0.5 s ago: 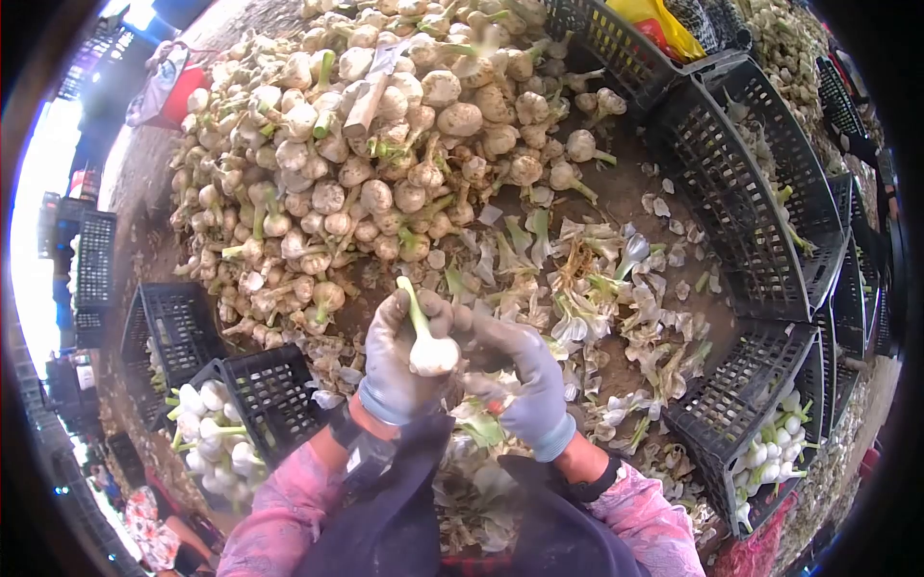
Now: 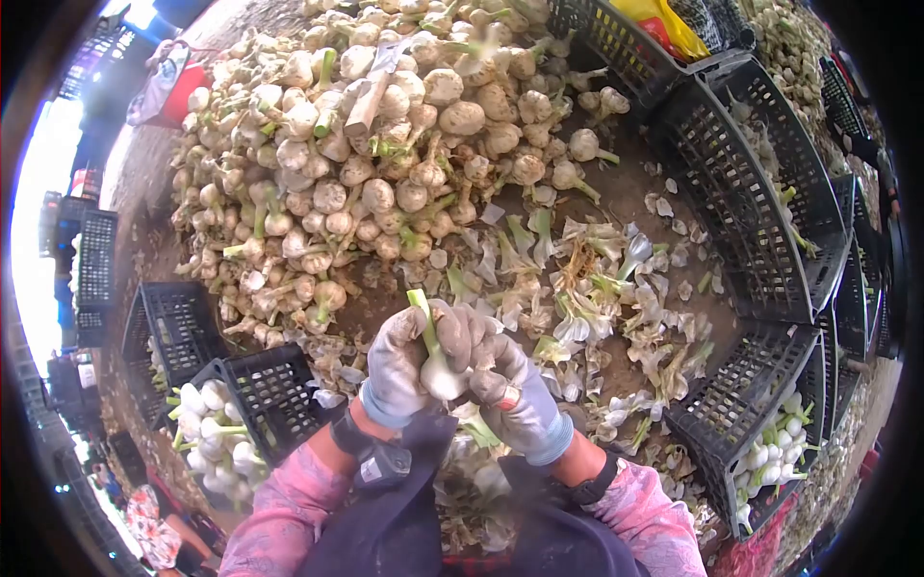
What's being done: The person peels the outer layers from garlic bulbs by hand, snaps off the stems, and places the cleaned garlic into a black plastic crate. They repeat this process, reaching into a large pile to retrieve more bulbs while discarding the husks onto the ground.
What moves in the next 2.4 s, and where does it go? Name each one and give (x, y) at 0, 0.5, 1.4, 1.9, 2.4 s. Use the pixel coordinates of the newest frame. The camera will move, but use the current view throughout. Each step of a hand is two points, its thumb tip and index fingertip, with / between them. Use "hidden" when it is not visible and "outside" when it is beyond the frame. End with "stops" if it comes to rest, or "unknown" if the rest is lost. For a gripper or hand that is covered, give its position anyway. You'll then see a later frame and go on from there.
unpeeled garlic bulb with dry stem: (378, 195) (378, 195) (457, 297) (498, 349) (486, 350)
left hand: (413, 310)/(445, 356) (405, 287)/(419, 329) (386, 218)/(378, 173) (497, 372)/(497, 323) (499, 379)/(483, 311)
right hand: (478, 379)/(472, 361) (461, 385)/(463, 370) (774, 392)/(767, 405) (528, 339)/(514, 344) (510, 356)/(506, 357)

